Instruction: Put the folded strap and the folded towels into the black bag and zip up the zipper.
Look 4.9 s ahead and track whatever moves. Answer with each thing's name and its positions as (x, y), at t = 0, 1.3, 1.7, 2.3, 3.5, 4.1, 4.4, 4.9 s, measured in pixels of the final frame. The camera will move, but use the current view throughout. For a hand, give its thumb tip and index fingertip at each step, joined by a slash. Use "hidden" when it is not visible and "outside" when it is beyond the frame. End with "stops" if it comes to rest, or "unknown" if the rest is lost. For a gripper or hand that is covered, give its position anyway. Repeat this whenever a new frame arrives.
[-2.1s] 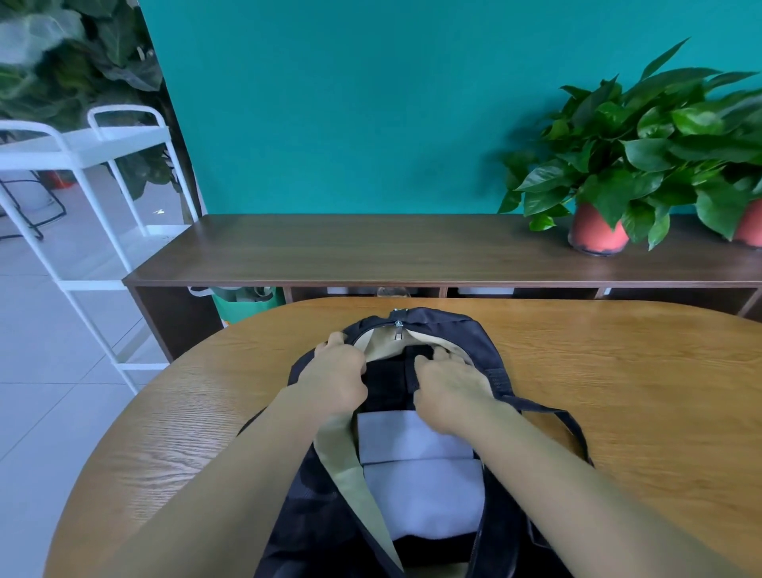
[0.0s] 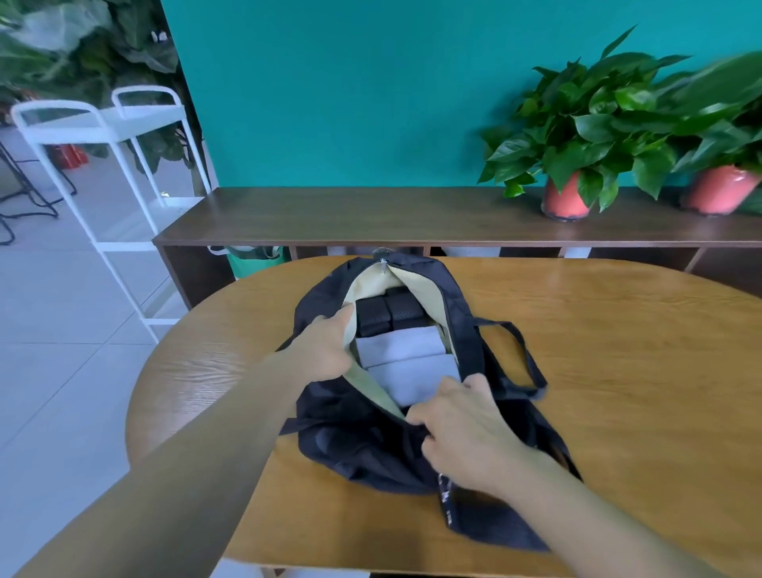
black duffel bag: (399, 381) (451, 385) (461, 387) stops
right hand: (437, 420)/(419, 428) (572, 383)/(565, 342) (589, 339)/(570, 317) (594, 361)/(584, 359) (515, 340)/(504, 287) (471, 329)/(461, 301) (471, 307)/(466, 310) (437, 300)/(420, 288)

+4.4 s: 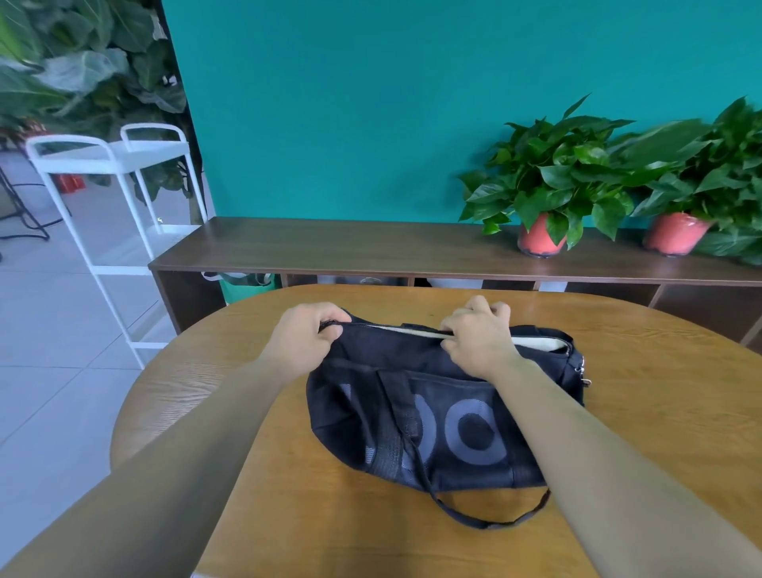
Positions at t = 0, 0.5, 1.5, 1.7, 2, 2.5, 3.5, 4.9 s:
left hand: (332, 325)/(348, 319) (287, 320)/(293, 321) (328, 314)/(329, 319) (327, 315)/(328, 319) (325, 316)/(327, 320) (332, 313)/(333, 318) (329, 310)/(331, 315) (396, 302)/(391, 283)
right hand: (447, 333)/(443, 336) (416, 325)/(401, 314) (333, 317)/(336, 328) (333, 321)/(334, 323) (333, 318)/(333, 325) (343, 320)/(337, 312) (326, 304)/(341, 320) (449, 319)/(453, 336)

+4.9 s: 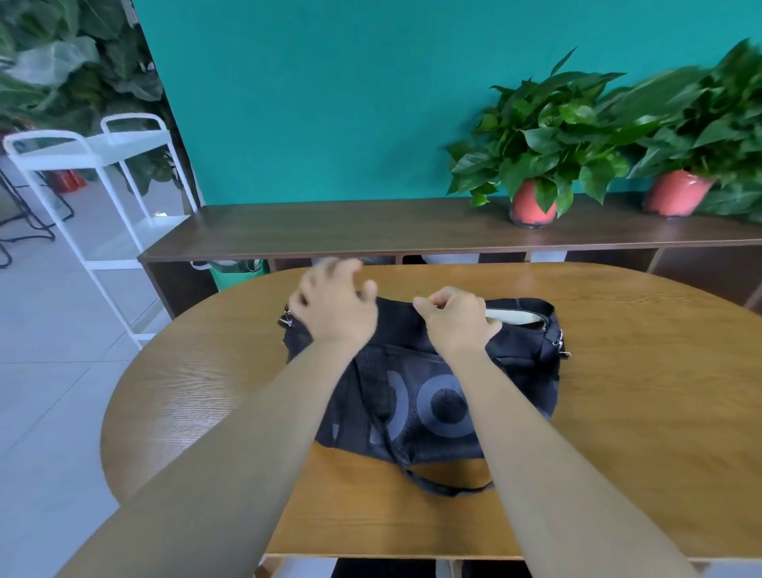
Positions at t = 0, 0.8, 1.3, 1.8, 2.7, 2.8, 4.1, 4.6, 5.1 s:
black duffel bag: (423, 379) (422, 375) (419, 375) (414, 379) (414, 357) (412, 346) (387, 162) (352, 126) (341, 112)
left hand: (365, 280)/(360, 261) (379, 299)/(388, 296) (383, 301)/(395, 298) (352, 342)/(358, 311) (335, 281)/(335, 290) (336, 270)/(335, 278) (293, 98)/(289, 99) (273, 69)/(271, 72) (279, 66)/(281, 74)
right hand: (421, 294)/(425, 311) (556, 287)/(556, 304) (523, 301)/(534, 272) (503, 340)/(497, 302) (519, 286)/(513, 294) (512, 271)/(512, 281) (489, 87)/(486, 98) (441, 49)/(436, 59) (417, 55)/(411, 64)

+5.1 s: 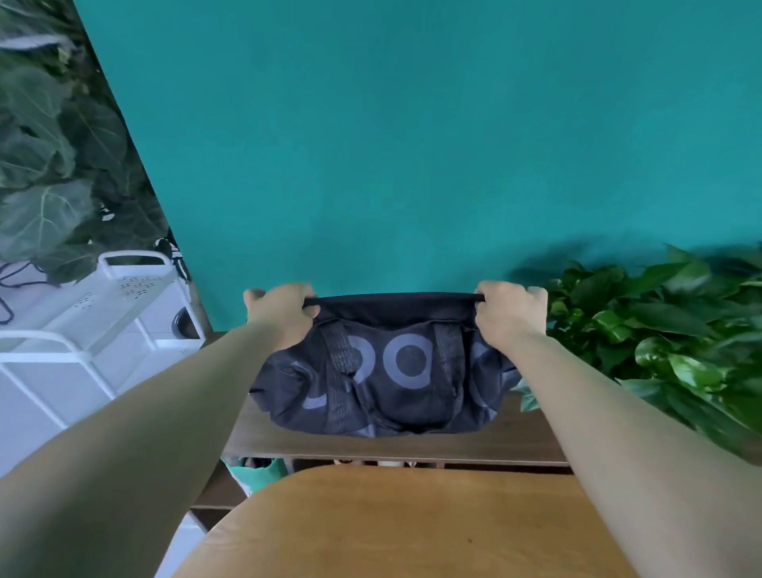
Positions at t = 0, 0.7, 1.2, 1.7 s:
black duffel bag: (387, 365) (386, 374) (383, 379) (381, 386)
left hand: (309, 297)/(311, 303) (326, 330)/(329, 328) (361, 363)/(353, 329) (348, 413)/(346, 369)
right hand: (490, 298)/(480, 301) (450, 332)/(445, 335) (404, 376)/(415, 333) (411, 397)/(418, 356)

